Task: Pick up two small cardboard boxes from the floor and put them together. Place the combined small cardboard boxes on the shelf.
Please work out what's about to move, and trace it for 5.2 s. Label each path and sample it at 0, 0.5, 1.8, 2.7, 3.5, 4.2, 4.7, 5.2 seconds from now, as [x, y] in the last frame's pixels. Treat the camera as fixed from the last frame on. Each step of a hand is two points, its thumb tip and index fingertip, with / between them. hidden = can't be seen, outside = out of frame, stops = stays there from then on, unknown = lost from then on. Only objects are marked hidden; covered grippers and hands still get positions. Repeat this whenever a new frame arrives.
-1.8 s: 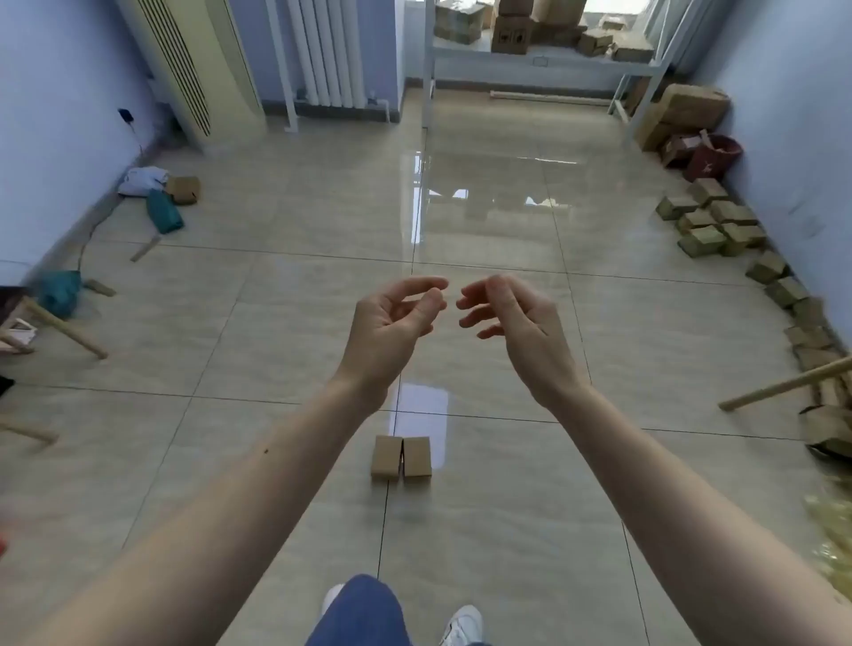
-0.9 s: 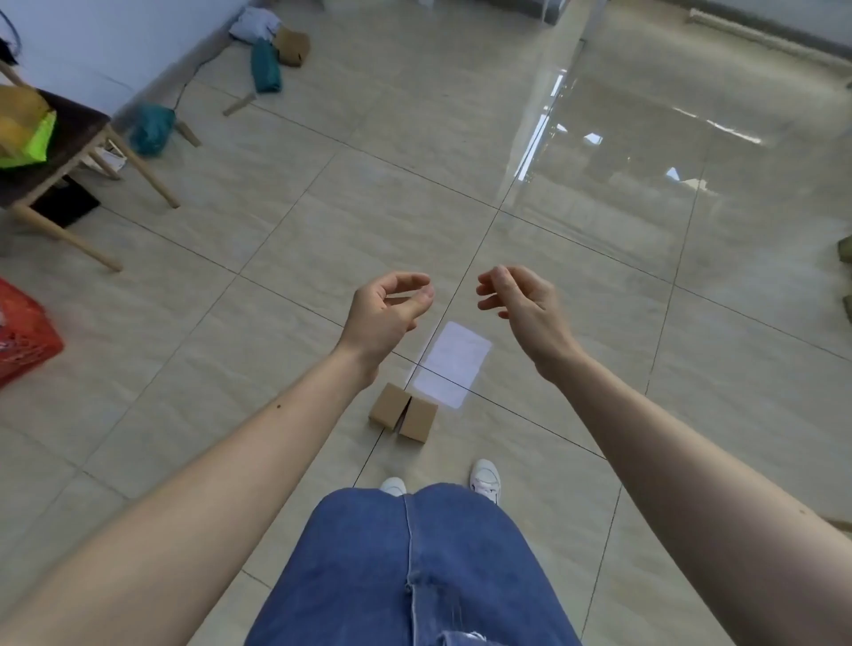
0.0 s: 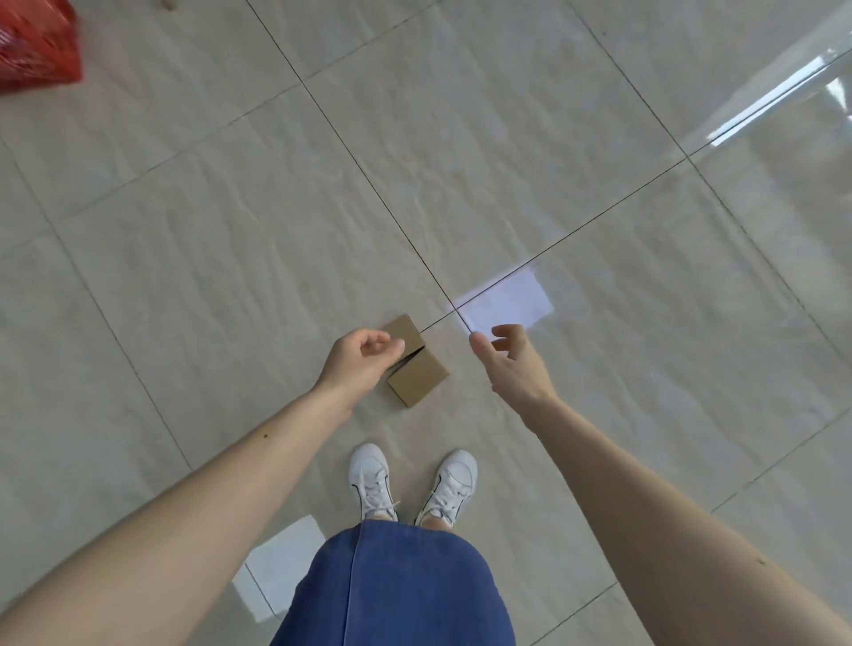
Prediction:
small cardboard box with white label: [418, 377] [418, 377] [484, 373] hidden hidden hidden hidden hidden
left hand: [402, 341]/[393, 338] [407, 371]/[384, 375] [467, 355]/[440, 365] unknown
right hand: [474, 330]/[491, 327] [439, 367]/[460, 360] [493, 344]/[519, 360] unknown

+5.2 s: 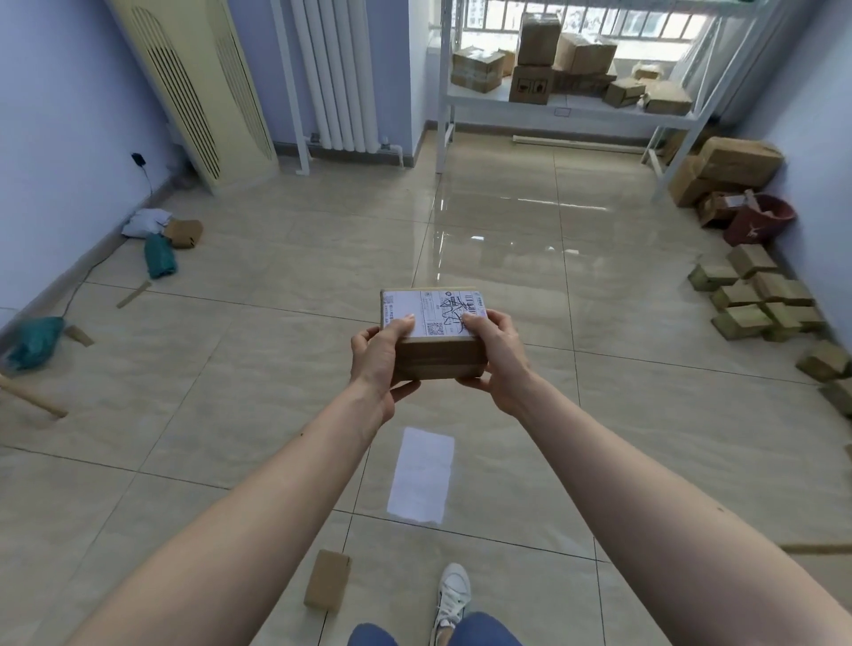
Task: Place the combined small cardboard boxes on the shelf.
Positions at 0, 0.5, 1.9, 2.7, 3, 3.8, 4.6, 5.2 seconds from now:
small cardboard box with white label: [434, 333] [473, 270] [491, 99] [489, 45] [497, 25] outside outside outside
left hand: [414, 319]/[392, 330] [454, 258]/[442, 269] [487, 94]/[473, 108] [484, 49]/[479, 55] [496, 24]/[484, 38] outside/[487, 1] outside outside
right hand: [461, 317]/[470, 313] [502, 244]/[507, 255] [504, 104]/[506, 113] [502, 50]/[502, 57] [511, 29]/[511, 40] outside outside outside

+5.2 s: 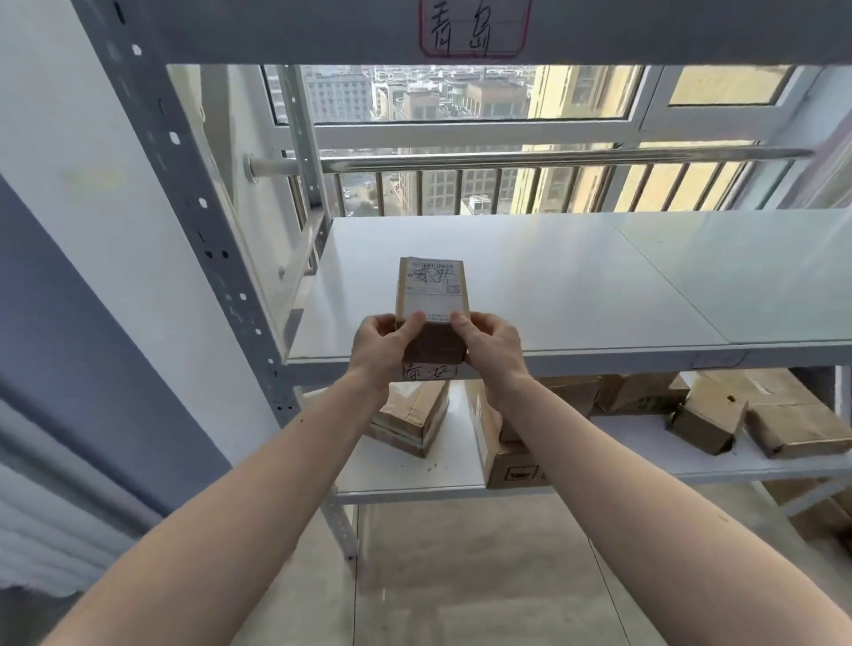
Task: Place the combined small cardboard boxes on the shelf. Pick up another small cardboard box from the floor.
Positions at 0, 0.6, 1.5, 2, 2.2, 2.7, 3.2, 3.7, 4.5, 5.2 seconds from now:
small cardboard box with white label: [433, 309] [423, 288] [420, 287] [420, 271] [418, 262] [416, 252] [418, 253] [418, 253] [418, 253] hidden
left hand: [421, 310]/[401, 318] [417, 285]/[399, 300] [406, 313]/[393, 286] [404, 295]/[400, 274] [402, 287]/[401, 268] [402, 277]/[401, 263] [400, 277]/[379, 263] [372, 283]/[360, 277] [217, 456]/[198, 453] unknown
right hand: [451, 311]/[455, 317] [438, 285]/[443, 294] [436, 311]/[447, 287] [437, 295]/[443, 274] [435, 286]/[441, 267] [434, 275]/[440, 258] [436, 277]/[455, 265] [422, 287]/[426, 283] [268, 427]/[260, 418] outside

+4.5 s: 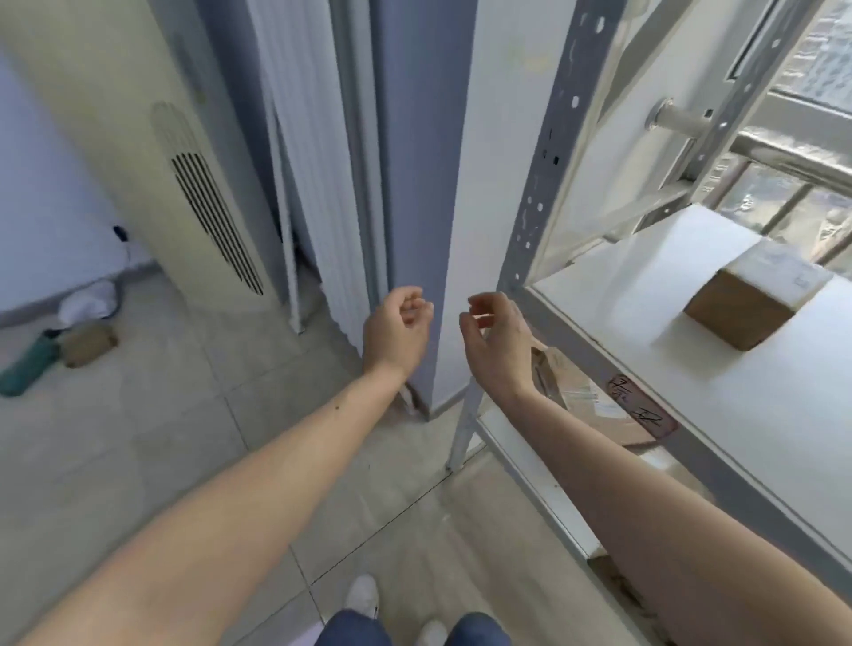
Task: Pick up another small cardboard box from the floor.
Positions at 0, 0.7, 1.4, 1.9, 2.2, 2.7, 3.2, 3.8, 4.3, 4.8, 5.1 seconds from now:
left hand: [426, 302]/[420, 291] outside outside unknown
right hand: [468, 314]/[469, 304] [21, 556]/[22, 538] outside unknown

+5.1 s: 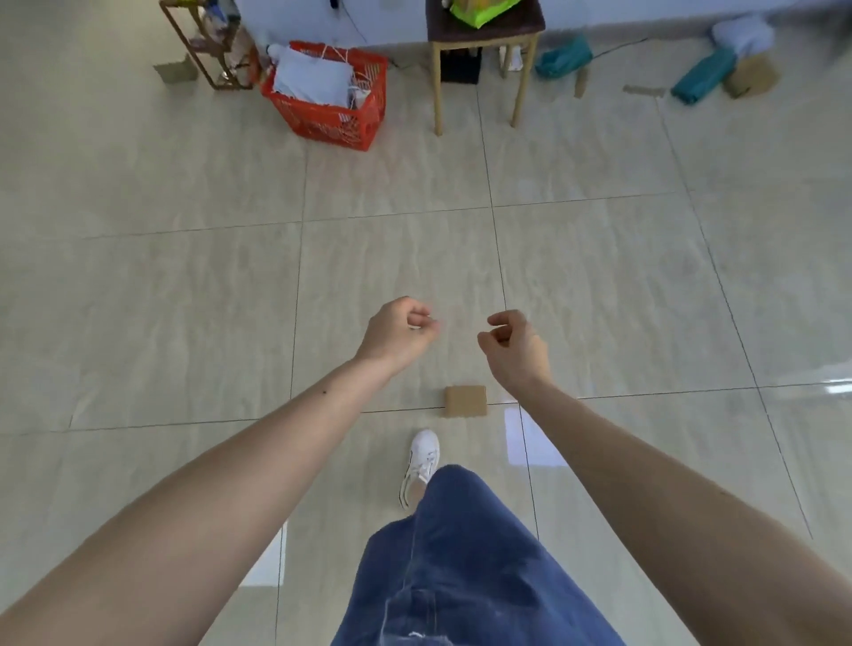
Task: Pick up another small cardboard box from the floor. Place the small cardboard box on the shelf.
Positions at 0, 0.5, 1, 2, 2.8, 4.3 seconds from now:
small cardboard box with white label: [466, 401] [466, 401] [466, 401] [466, 401] [464, 401] [534, 351]
left hand: [434, 321]/[430, 314] [481, 244]/[480, 239] [518, 246]/[521, 245] [481, 374]/[485, 367] [473, 393]/[475, 394] [508, 326]/[575, 319]
right hand: [488, 335]/[490, 322] [514, 282]/[521, 276] [532, 305]/[545, 307] [480, 398]/[483, 409] [470, 407]/[471, 411] [515, 353]/[578, 379]

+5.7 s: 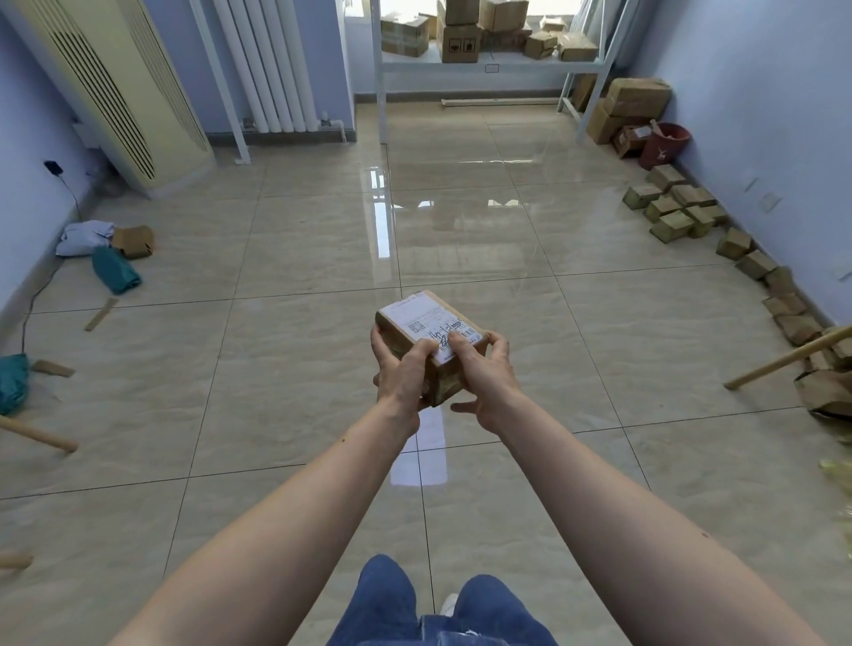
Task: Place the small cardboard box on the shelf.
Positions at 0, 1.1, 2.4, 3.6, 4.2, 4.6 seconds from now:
small cardboard box with white label: [430, 345] [470, 352] [476, 347] [467, 221] [454, 144] [461, 100]
left hand: [437, 339]/[387, 318] [444, 337]/[416, 338] [458, 319]/[445, 333] [456, 204]/[440, 216] [444, 131]/[433, 145] [454, 90]/[443, 104]
right hand: [448, 332]/[473, 334] [500, 332]/[506, 341] [493, 320]/[498, 337] [486, 214]/[487, 226] [469, 138]/[472, 152] [474, 93]/[475, 107]

